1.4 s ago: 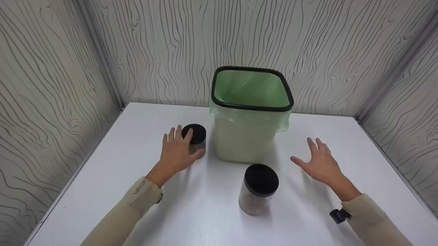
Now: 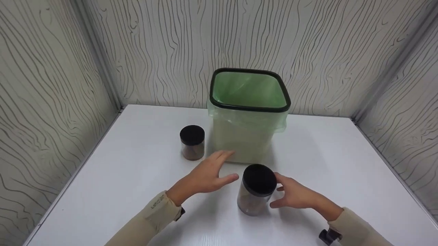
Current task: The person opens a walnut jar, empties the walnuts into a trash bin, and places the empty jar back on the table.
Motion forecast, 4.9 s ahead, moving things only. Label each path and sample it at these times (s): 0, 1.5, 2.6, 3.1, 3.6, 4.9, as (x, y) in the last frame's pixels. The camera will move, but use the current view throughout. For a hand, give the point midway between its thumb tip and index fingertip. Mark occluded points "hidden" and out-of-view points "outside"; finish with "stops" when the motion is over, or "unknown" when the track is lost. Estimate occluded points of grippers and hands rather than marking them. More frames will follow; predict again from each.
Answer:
clear plastic jar: (255, 197) (259, 199) (261, 184) (260, 182) (259, 180) (258, 176)
black jar lid: (259, 180) (254, 177) (247, 169) (244, 169) (244, 167) (241, 164)
bunch of walnuts: (253, 204) (260, 206) (265, 189) (265, 187) (264, 184) (264, 180)
left hand: (242, 169) (259, 183) (257, 171) (257, 172) (256, 170) (253, 168)
right hand: (271, 195) (262, 199) (266, 187) (265, 189) (263, 189) (264, 184)

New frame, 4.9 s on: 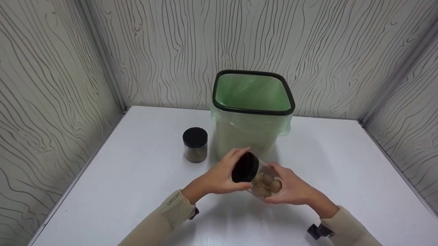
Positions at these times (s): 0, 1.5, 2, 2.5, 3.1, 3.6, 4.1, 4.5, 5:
clear plastic jar: (261, 180) (262, 182) (261, 180) (260, 178) (262, 184) (261, 183) (262, 184) (264, 190) (262, 185)
black jar lid: (244, 168) (244, 170) (244, 168) (243, 167) (244, 175) (243, 174) (244, 174) (244, 182) (243, 175)
bunch of walnuts: (267, 184) (267, 186) (266, 184) (265, 182) (267, 189) (266, 188) (267, 188) (268, 194) (267, 189)
left hand: (256, 172) (258, 175) (257, 171) (254, 170) (256, 181) (257, 179) (257, 178) (258, 189) (258, 182)

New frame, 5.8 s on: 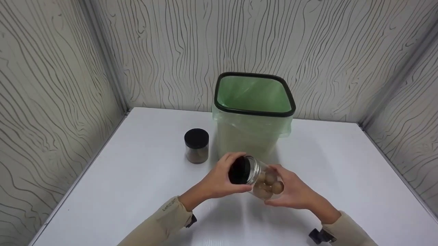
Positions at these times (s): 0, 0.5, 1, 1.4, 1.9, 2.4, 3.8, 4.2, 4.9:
clear plastic jar: (263, 180) (264, 178) (265, 176) (265, 175) (267, 175) (269, 175) (270, 174) stops
black jar lid: (239, 171) (234, 173) (225, 174) (217, 179) (208, 183) (200, 186) (195, 189) stops
bunch of walnuts: (268, 185) (271, 184) (274, 184) (275, 183) (276, 183) (278, 183) (280, 181) stops
left hand: (254, 176) (250, 178) (238, 179) (229, 185) (219, 189) (212, 192) (208, 196) (209, 197) (211, 188)
right hand: (269, 190) (271, 189) (275, 188) (276, 187) (277, 187) (279, 187) stops

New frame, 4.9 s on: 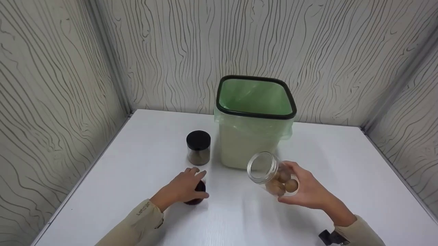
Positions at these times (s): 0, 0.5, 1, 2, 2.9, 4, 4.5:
clear plastic jar: (272, 175) (273, 174) (275, 172) (288, 155) (312, 120) (313, 97) (313, 97)
bunch of walnuts: (282, 183) (282, 182) (284, 180) (296, 165) (318, 128) (320, 103) (316, 106)
left hand: (212, 189) (217, 144) (223, 113) (230, 104) stops
right hand: (282, 187) (283, 185) (284, 184) (297, 169) (322, 134) (328, 110) (328, 109)

